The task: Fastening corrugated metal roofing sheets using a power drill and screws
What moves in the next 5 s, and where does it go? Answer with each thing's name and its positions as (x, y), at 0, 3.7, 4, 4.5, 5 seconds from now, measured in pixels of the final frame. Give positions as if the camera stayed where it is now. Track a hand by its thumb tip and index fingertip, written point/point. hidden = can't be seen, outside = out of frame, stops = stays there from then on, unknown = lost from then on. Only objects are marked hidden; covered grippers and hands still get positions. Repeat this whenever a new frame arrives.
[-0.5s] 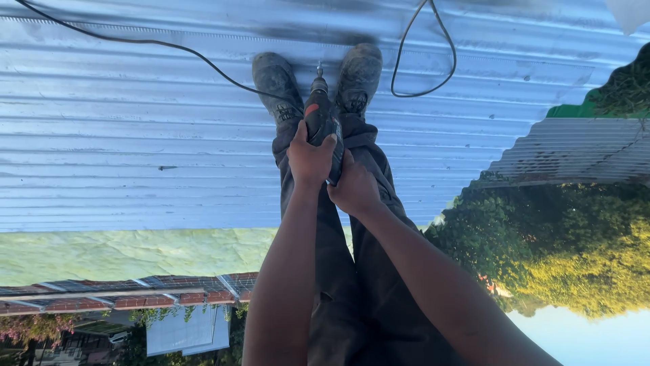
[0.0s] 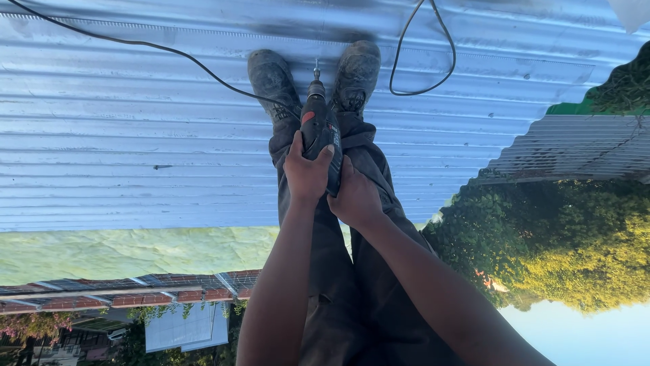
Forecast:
black and red corded power drill: (319, 128) outside outside outside (448, 98)
metal roofing screw: hidden hidden (540, 62) (339, 79) (310, 93)
clear plastic bag of screws: (632, 12) outside outside stops
left hand: (330, 142)/(297, 127) (230, 181)/(217, 167) (377, 103)/(377, 87) (341, 82)/(346, 85) (315, 94)/(321, 93)
right hand: (330, 190)/(344, 155) (608, 47)/(602, 45) (542, 76)/(535, 77) outside (476, 149)/(476, 106)

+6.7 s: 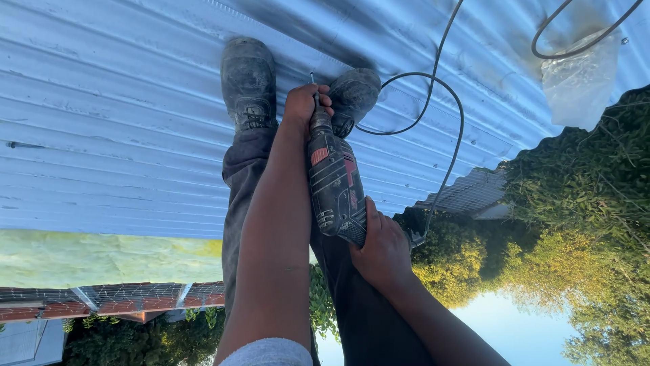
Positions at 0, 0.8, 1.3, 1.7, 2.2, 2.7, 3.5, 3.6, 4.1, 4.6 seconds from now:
black and red corded power drill: (335, 181) (330, 181) (331, 165) (327, 159) (323, 151) (320, 133) (319, 130) (319, 132) (322, 130) (340, 196)
metal roofing screw: (313, 80) (308, 85) (314, 79) (316, 80) (313, 75) (314, 67) (309, 66) (311, 71) (309, 69) (310, 64)
left hand: (315, 85)/(328, 89) (311, 101)/(312, 106) (351, 187)/(308, 157) (346, 177)/(305, 148) (340, 173)/(301, 144) (335, 156)/(297, 127) (333, 149)/(296, 121) (331, 147)/(295, 122) (336, 149)/(300, 119) (362, 215)/(315, 178)
right hand: (352, 235)/(368, 196) (345, 230)/(364, 194) (340, 230)/(359, 191) (332, 231)/(355, 187) (331, 226)/(354, 186) (326, 214)/(349, 171) (330, 202)/(349, 162) (333, 202)/(350, 161) (330, 201)/(352, 163) (362, 264)/(375, 213)

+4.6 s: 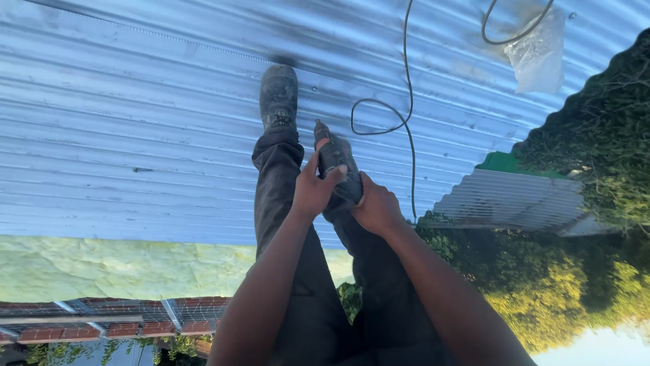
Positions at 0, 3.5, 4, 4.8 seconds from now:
black and red corded power drill: (337, 163) (466, 143) (444, 189) (437, 239)
metal roofing screw: hidden hidden (320, 299) (338, 308)
left hand: (342, 162)/(316, 150) (340, 356)/(328, 341) (324, 309)/(338, 307) (340, 319)/(344, 308)
right hand: (354, 204)/(361, 170) (456, 175)/(454, 165) (445, 213)/(440, 204) (507, 314)/(503, 264)

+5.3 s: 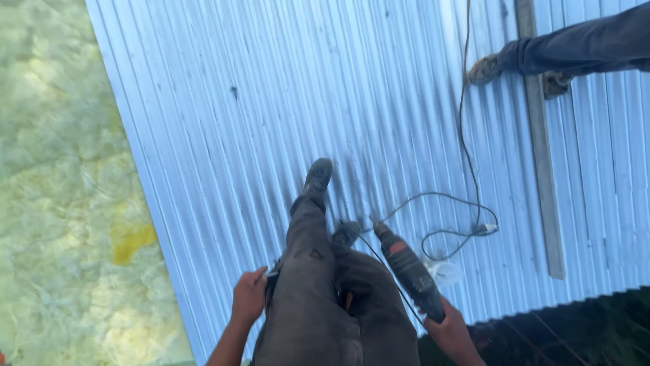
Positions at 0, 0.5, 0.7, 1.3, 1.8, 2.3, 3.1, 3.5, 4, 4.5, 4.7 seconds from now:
black and red corded power drill: (410, 272) (364, 259) (342, 252) (310, 224) (387, 115) (366, 20) (338, 14) (335, 12) (333, 10) (329, 12) outside
metal roofing screw: (272, 271) (248, 237) (223, 205) (234, 151) (308, 57) outside (329, 29) (328, 35) (326, 38) (323, 23) outside
left hand: (264, 278)/(266, 268) (249, 245)/(254, 240) (231, 208)/(234, 211) (243, 152)/(246, 151) (314, 59)/(320, 57) outside (328, 30)/(336, 34) (329, 36)/(335, 39) (326, 39)/(333, 42) (323, 20)/(327, 31) outside

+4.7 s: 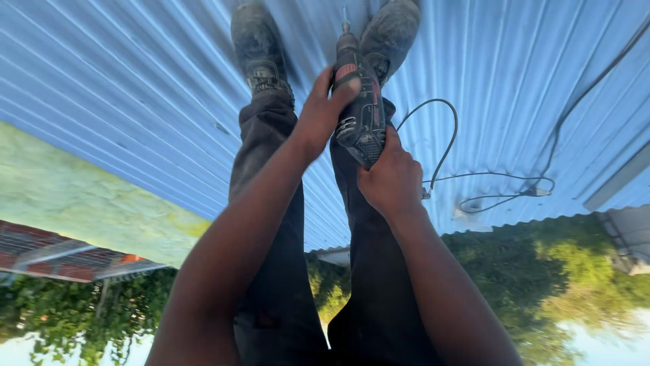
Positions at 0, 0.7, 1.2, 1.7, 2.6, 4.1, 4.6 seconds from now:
black and red corded power drill: (359, 107) (364, 85) (358, 88) (349, 91) (348, 82) (367, 64) (358, 65)
metal roofing screw: (345, 14) (373, 14) (367, 19) (361, 20) (359, 14) (372, 5) (359, 6)
left hand: (362, 77)/(347, 66) (370, 95)/(329, 75) (352, 93)/(318, 70) (347, 93)/(317, 67) (344, 87)/(313, 62) (345, 78)/(322, 55) (343, 65)/(322, 42)
right hand: (364, 165)/(388, 127) (361, 155)/(378, 127) (364, 151)/(380, 128) (344, 148)/(366, 126) (346, 139)/(366, 123) (350, 134)/(370, 115) (357, 123)/(375, 103)

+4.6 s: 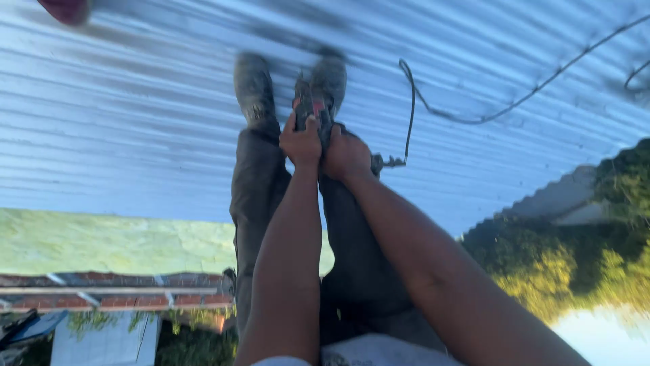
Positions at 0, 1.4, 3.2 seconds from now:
black and red corded power drill: (312, 112) (329, 134) (493, 243)
left hand: (308, 116)/(291, 112) (340, 141)/(320, 121) (351, 261)/(333, 238)
right hand: (324, 151)/(338, 125) (332, 180)/(349, 158) (511, 271)/(513, 247)

